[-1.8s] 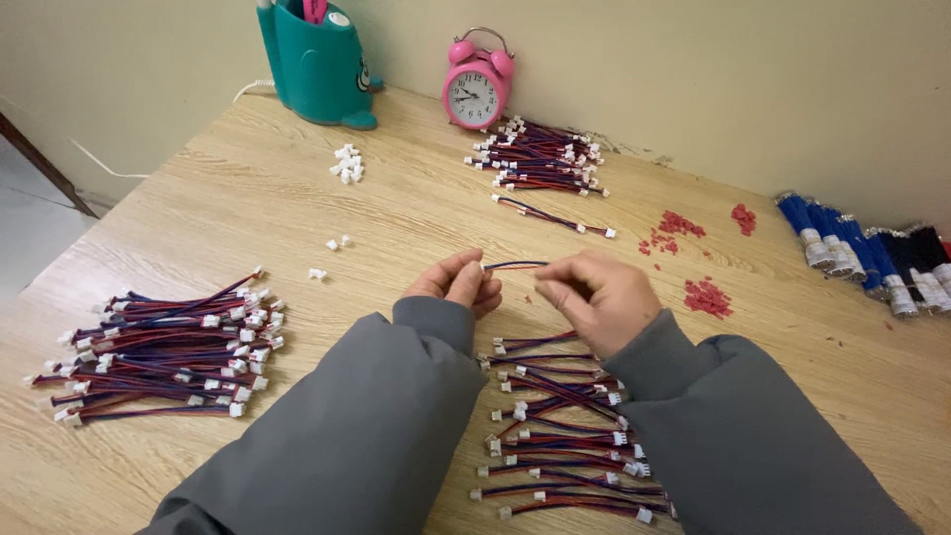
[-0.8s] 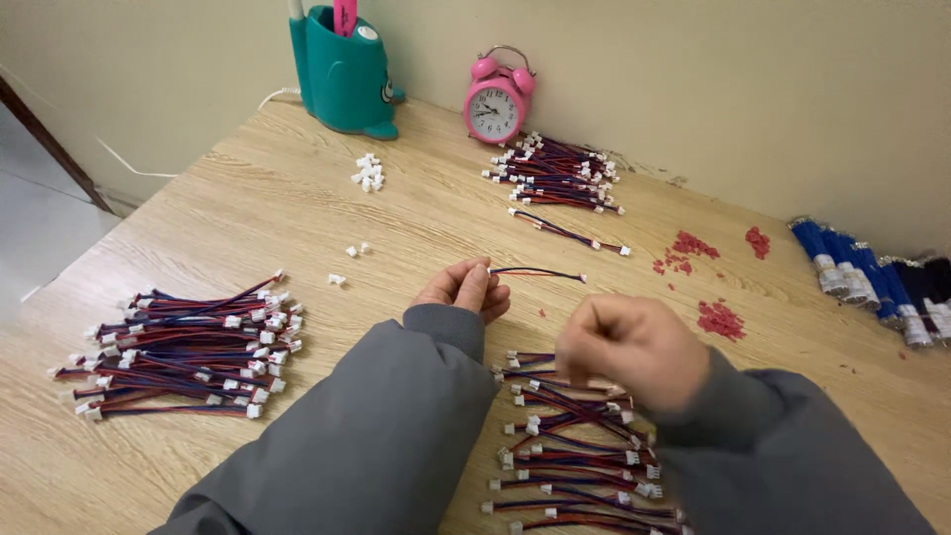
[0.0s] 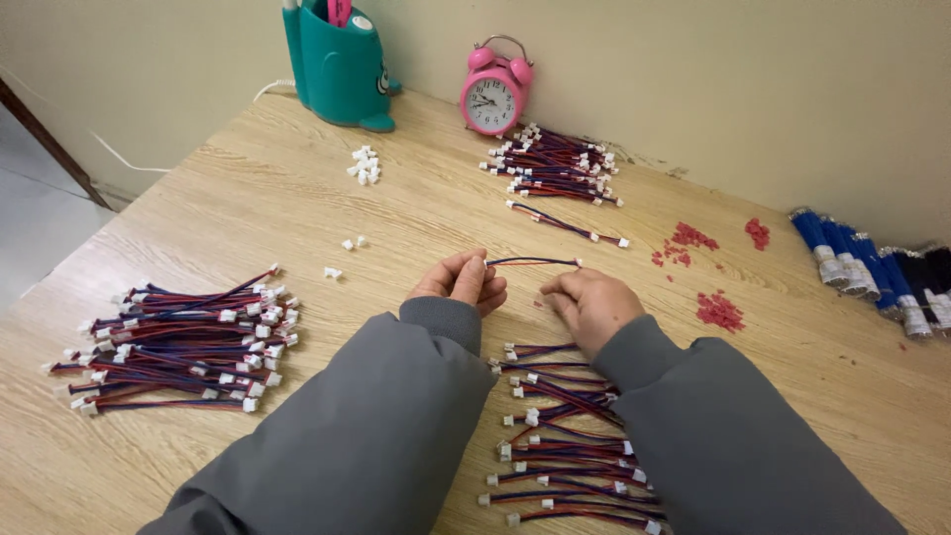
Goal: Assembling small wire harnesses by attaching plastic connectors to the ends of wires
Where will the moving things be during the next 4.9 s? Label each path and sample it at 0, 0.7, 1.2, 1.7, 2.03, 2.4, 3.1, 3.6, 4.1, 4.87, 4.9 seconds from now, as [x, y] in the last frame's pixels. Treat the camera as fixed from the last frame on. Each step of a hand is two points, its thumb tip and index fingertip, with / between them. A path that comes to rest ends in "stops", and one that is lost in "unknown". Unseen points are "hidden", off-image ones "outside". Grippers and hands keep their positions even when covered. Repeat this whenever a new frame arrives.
red and blue wire with white connectors: [532, 260] [535, 258] [535, 258] [544, 263] [535, 275] [528, 278] [528, 289] [531, 295] [535, 300] [564, 339] [564, 339]
left hand: [477, 259]/[482, 252] [477, 259]/[482, 252] [477, 262]/[480, 255] [495, 271]/[497, 263] [503, 277]/[507, 270] [505, 279]/[508, 271] [519, 288]/[515, 276] [524, 291]/[518, 271] [527, 296]/[516, 269] [524, 311]/[535, 299] [526, 311]/[535, 299]
right hand: [550, 298]/[545, 294] [544, 297]/[547, 294] [542, 297]/[548, 292] [533, 303]/[532, 292] [534, 298]/[537, 283] [532, 298]/[537, 279] [528, 296]/[531, 285] [529, 299]/[534, 288] [544, 304]/[539, 292] [567, 229]/[578, 210] [565, 230]/[578, 210]

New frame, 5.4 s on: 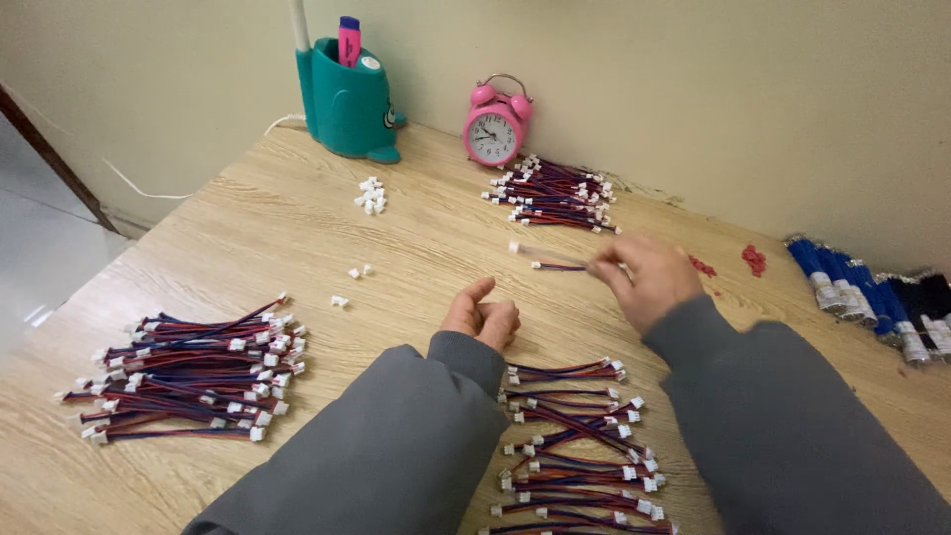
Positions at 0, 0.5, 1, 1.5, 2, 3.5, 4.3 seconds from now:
red and blue wire with white connectors: [562, 257] [557, 308] [560, 309] [563, 308] [560, 307] [545, 313] [533, 317]
left hand: [512, 305]/[494, 285] [511, 309]/[509, 306] [509, 308]/[512, 305] [511, 309]/[514, 307] [515, 309]/[514, 305] [523, 311]/[521, 306] [528, 318]/[517, 302]
right hand: [592, 264]/[597, 268] [655, 279]/[656, 270] [691, 299]/[686, 285] [674, 293]/[674, 297] [603, 298]/[612, 275] [554, 334]/[554, 303] [539, 321]/[537, 313]

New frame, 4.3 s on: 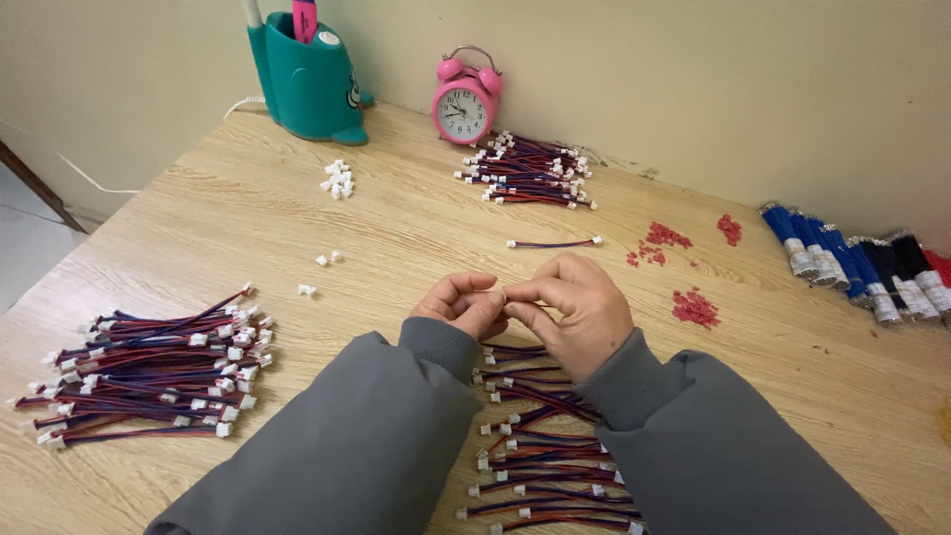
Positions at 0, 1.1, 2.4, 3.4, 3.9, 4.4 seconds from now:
red and blue wire with white connectors: [504, 297] [504, 301] [507, 300] [535, 338] stops
red and blue wire with white connectors: [554, 245] [554, 245] [554, 245] [538, 252] [546, 285] [544, 280]
left hand: [500, 298]/[489, 283] [498, 296]/[503, 305] [499, 297]/[500, 306] [488, 298]/[485, 280] [481, 290]/[487, 286] [478, 286]/[482, 282]
right hand: [508, 300]/[505, 292] [508, 299]/[505, 290] [513, 307]/[513, 297] [540, 253]/[549, 254] [619, 275]/[601, 266] unknown

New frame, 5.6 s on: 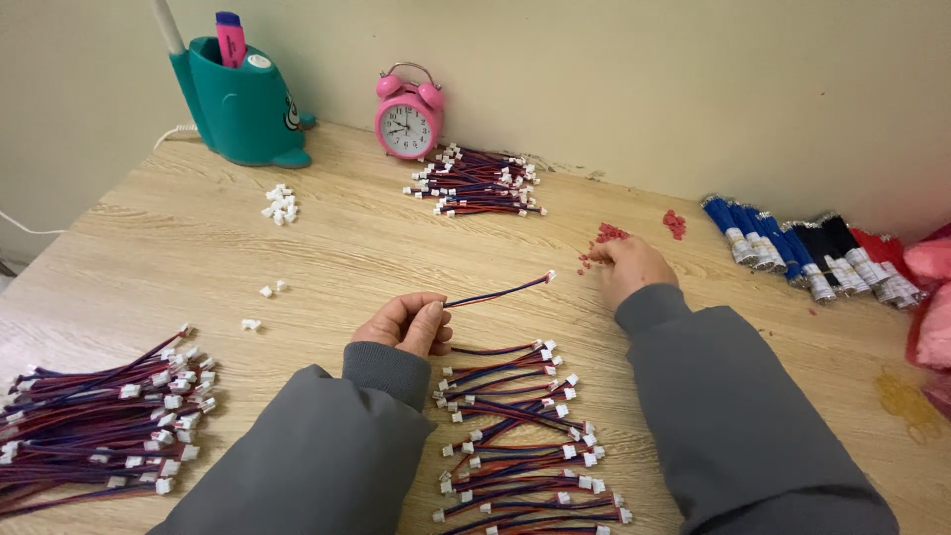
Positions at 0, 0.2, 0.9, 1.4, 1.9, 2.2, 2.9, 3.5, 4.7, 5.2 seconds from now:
red and blue wire with white connectors: [499, 294] [500, 292] [499, 293] [500, 293] [500, 293] [469, 261] stops
left hand: [435, 305]/[441, 301] [434, 305]/[440, 301] [436, 305]/[441, 301] [434, 305]/[440, 302] [432, 304]/[439, 301] [407, 292]/[416, 287] stops
right hand: [608, 266]/[593, 257] [599, 268]/[589, 263] [576, 285]/[576, 275] [581, 263]/[587, 262] [598, 259]/[591, 248] [565, 262]/[562, 251] [545, 224]/[548, 226] [627, 234]/[634, 238] [606, 262]/[608, 261] [543, 257]/[543, 254]

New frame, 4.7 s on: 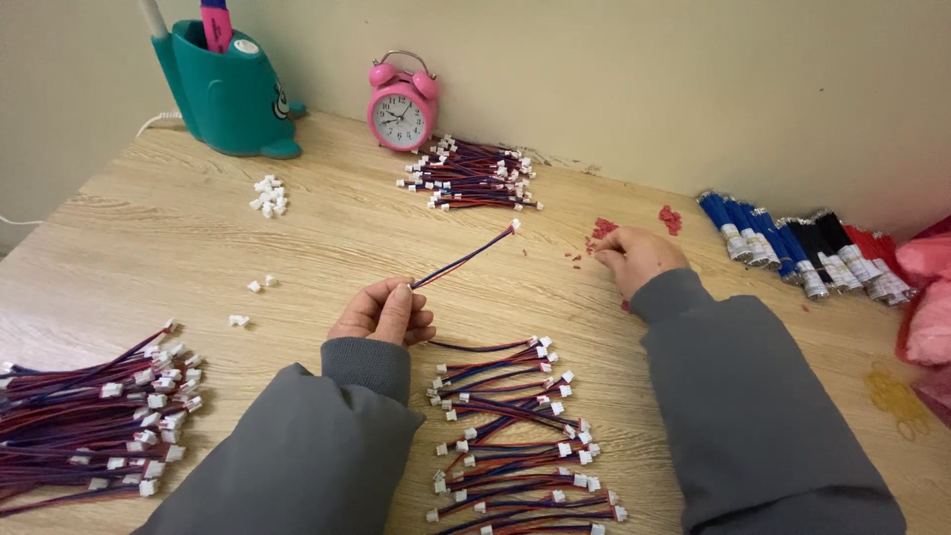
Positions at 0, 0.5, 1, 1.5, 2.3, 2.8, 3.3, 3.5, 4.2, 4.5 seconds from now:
red and blue wire with white connectors: [465, 259] [465, 257] [467, 258] [468, 260] [431, 301] [433, 305] [433, 304] [435, 307] [479, 377] [479, 377]
row of wire harnesses: [511, 438] [511, 438] [511, 438] [511, 438] [511, 438] [511, 438] [511, 438] [511, 438] [511, 438] [508, 399]
left hand: [403, 288]/[410, 283] [404, 288]/[411, 283] [406, 287]/[412, 283] [415, 288]/[417, 284] [431, 295]/[439, 299] [433, 297]/[440, 304] [432, 298]/[440, 303] [432, 302]/[441, 308] [435, 317]/[446, 303] [501, 369]/[500, 336]
right hand: [601, 257]/[603, 256] [537, 252]/[538, 249] [531, 243]/[537, 244] [514, 236]/[532, 221] [431, 300]/[438, 298] [428, 307]/[442, 300] [449, 301]/[441, 296] [451, 305]/[444, 295] [477, 199]/[471, 180] [469, 208]/[460, 193]

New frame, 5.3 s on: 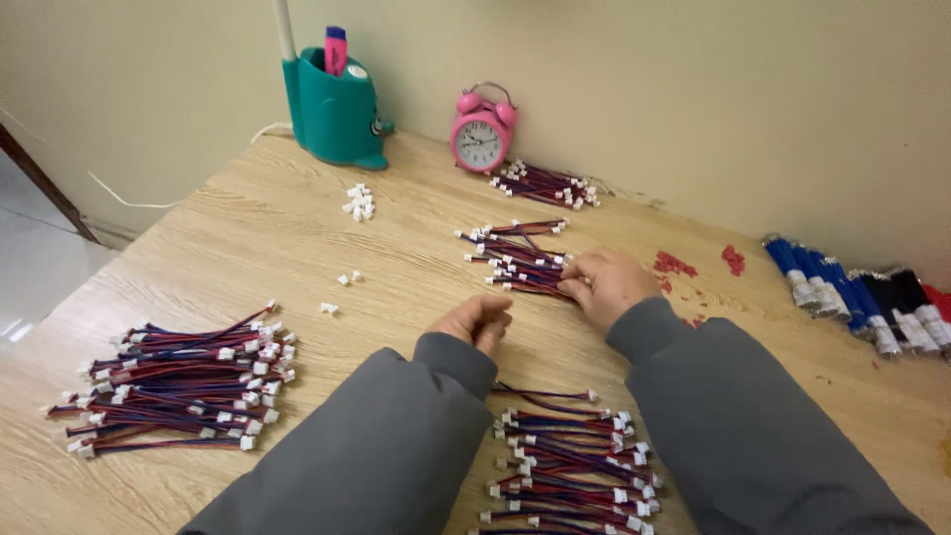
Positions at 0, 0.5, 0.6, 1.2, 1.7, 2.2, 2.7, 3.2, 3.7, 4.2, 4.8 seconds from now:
red and blue wire with white connectors: [541, 291] [534, 315] [536, 320] [547, 320] [545, 319] [545, 316] [517, 309] [510, 309] stops
left hand: [502, 324]/[513, 303] [503, 313]/[497, 294] [507, 314]/[510, 307] [497, 318]/[502, 310] [497, 318]/[501, 310] [501, 315]/[504, 307] [498, 307]/[497, 300] [493, 306]/[488, 293] stops
right hand: [565, 284]/[566, 279] [563, 323]/[564, 323] [561, 332]/[563, 330] [658, 301]/[646, 298] [635, 288]/[640, 293] [590, 283]/[593, 269] [533, 304]/[533, 295] [520, 314]/[519, 298] [512, 314]/[511, 306] [513, 310]/[514, 301] [510, 312]/[507, 307]

